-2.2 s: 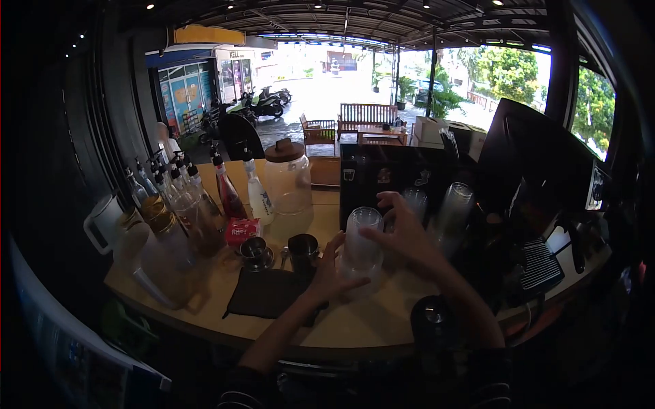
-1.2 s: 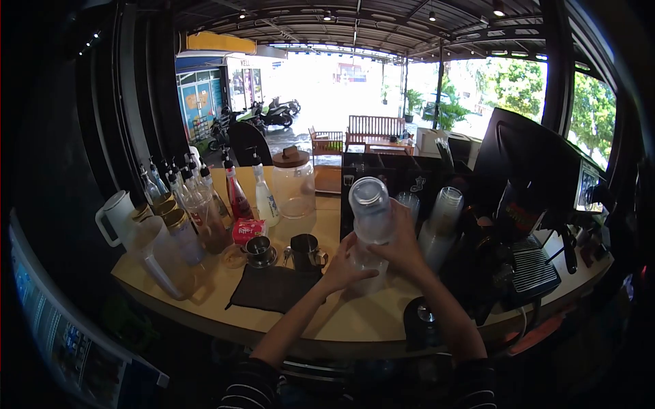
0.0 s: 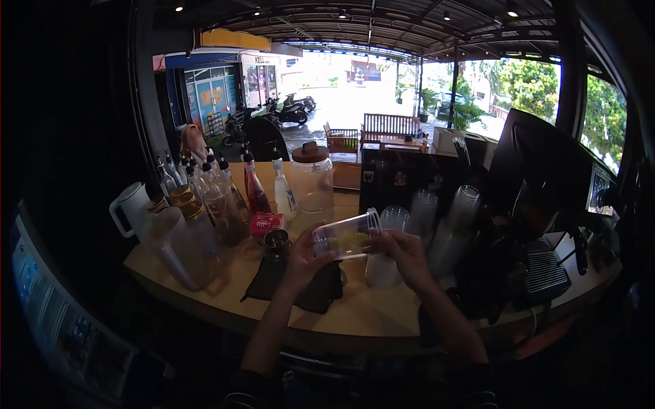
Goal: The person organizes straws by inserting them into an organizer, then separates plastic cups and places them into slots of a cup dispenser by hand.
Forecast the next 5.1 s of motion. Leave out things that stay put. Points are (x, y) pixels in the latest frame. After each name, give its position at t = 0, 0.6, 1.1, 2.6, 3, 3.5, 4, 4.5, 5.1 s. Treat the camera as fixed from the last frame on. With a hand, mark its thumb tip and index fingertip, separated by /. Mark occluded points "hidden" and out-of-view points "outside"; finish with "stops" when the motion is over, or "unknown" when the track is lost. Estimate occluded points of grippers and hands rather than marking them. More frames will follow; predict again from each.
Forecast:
clear plastic cups: (347, 236) (344, 232) (358, 211) hidden hidden hidden hidden hidden hidden
clear plastic cups: hidden hidden hidden hidden (392, 230) (392, 232) (390, 236) (394, 221) (360, 226)
left hand: (335, 255)/(325, 223) (343, 242)/(334, 223) (374, 235)/(359, 193) (380, 187)/(373, 159) (380, 182)/(371, 155) (395, 273)/(377, 228) (390, 272)/(377, 239) (392, 273)/(377, 241) (351, 236)/(332, 205)
right hand: (384, 233)/(370, 232) (374, 249)/(366, 244) (361, 240)/(371, 196) (408, 172)/(421, 168) (406, 162)/(416, 150) (388, 257)/(418, 222) (377, 268)/(403, 235) (379, 255)/(406, 225) (379, 249)/(394, 207)

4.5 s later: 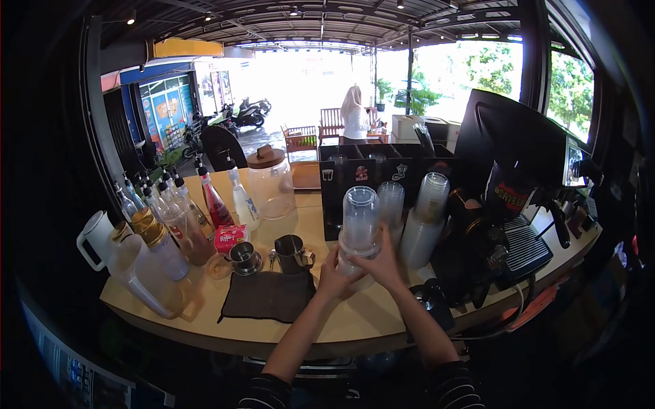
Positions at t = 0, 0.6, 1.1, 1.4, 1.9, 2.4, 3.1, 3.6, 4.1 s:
clear plastic cups: (360, 219) (324, 232) (321, 241) (327, 242) (332, 243) (328, 212) (408, 130) (412, 142) hidden
left hand: (365, 273)/(346, 242) (314, 246)/(290, 215) (314, 262)/(297, 231) (317, 260)/(304, 232) (321, 256)/(310, 233) (344, 229)/(311, 196) (356, 174)/(343, 149) (358, 178)/(343, 157) unknown
right hand: (349, 257)/(374, 222) (347, 254)/(357, 209) (362, 242)/(349, 241) (367, 241)/(354, 241) (373, 242)/(359, 242) (374, 241)/(380, 216) (407, 131)/(418, 104) (401, 152)/(407, 137) (404, 164)/(411, 155)

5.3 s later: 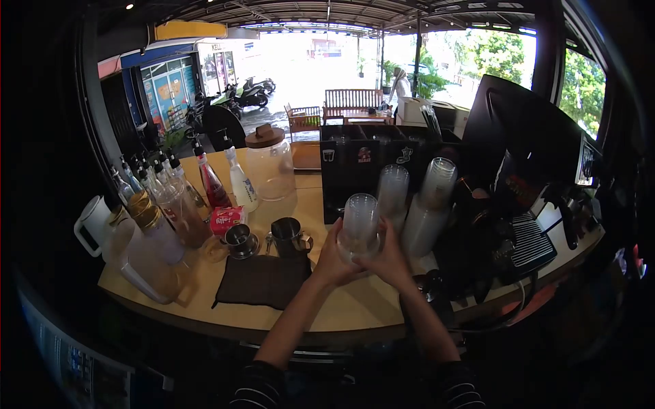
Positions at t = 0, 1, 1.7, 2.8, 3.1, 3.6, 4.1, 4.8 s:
clear plastic cups: (360, 225) (354, 202) (322, 223) (299, 217) (325, 208) (342, 112) (342, 124) (339, 138)
left hand: (370, 265)/(344, 217) (352, 253)/(319, 213) (315, 243)/(295, 212) (317, 235)/(288, 205) (340, 232)/(314, 189) (329, 167)/(315, 133) (331, 171)/(326, 138) (333, 175)/(327, 137)
right hand: (355, 256)/(381, 215) (354, 233)/(380, 188) (361, 241)/(351, 227) (350, 252)/(352, 227) (332, 247)/(333, 198) (341, 115)/(350, 84) (333, 125)/(336, 107) (335, 145)/(334, 134)

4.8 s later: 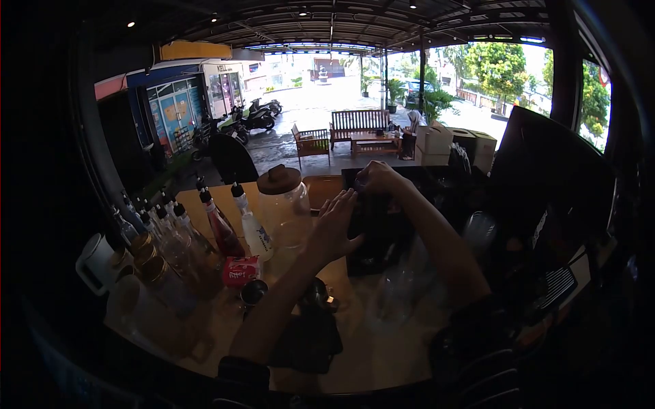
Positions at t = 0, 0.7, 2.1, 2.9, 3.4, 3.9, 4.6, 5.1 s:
clear plastic cups: hidden (395, 292) (392, 275) (306, 324) (250, 318) (247, 303) (417, 158) (412, 169)
left hand: (363, 235)/(355, 191) (399, 330)/(372, 280) (387, 329)/(359, 290) (305, 357)/(271, 318) (240, 337)/(229, 301) (251, 316)/(235, 288) (380, 217)/(361, 181) (376, 224)/(361, 187)
right hand: (361, 194)/(358, 180) (399, 294)/(437, 248) (395, 310)/(427, 266) (343, 320)/(327, 315) (279, 322)/(269, 312) (282, 326)/(282, 310) (419, 163)/(428, 124) (403, 172)/(409, 152)

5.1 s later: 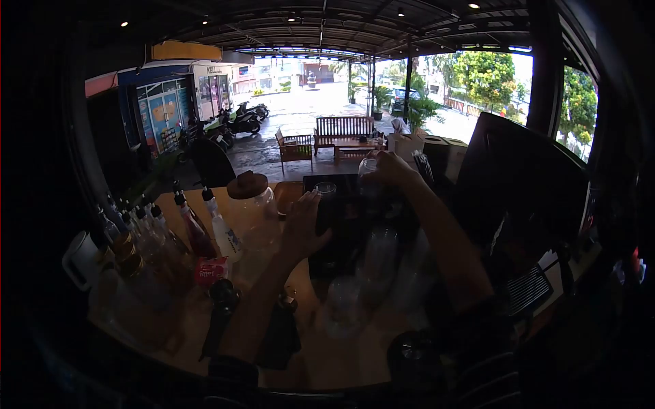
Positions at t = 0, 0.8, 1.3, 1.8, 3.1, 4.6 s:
clear plastic cups: (372, 176) (368, 190) stops
clear plastic cups: (344, 301) (344, 301) (344, 301) (346, 302) (241, 289) (241, 305)
left hand: (331, 228)/(316, 193) (326, 230)/(318, 194) (329, 231)/(319, 197) (353, 340)/(326, 294) (238, 305)/(209, 254) (228, 311)/(222, 282)
right hand: (361, 179)/(370, 159) (357, 197)/(371, 179) (348, 191)/(363, 177) (341, 333)/(365, 289) (274, 317)/(263, 267) (276, 324)/(271, 312)

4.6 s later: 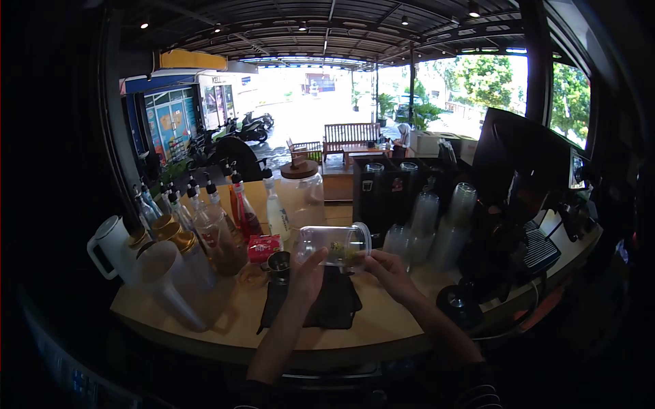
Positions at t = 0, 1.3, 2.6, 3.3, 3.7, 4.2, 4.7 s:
clear plastic cups: (335, 245) (440, 150) (440, 165) (435, 169) stops
clear plastic cups: (397, 243) (397, 243) (397, 243) (397, 243) (394, 254) (392, 256) (385, 232)
right hand: (364, 260)/(356, 254) (430, 150)/(432, 141) (432, 165)/(433, 158) (395, 258)/(413, 232) (380, 280)/(406, 250) (381, 284)/(404, 254) (392, 256)/(411, 219)

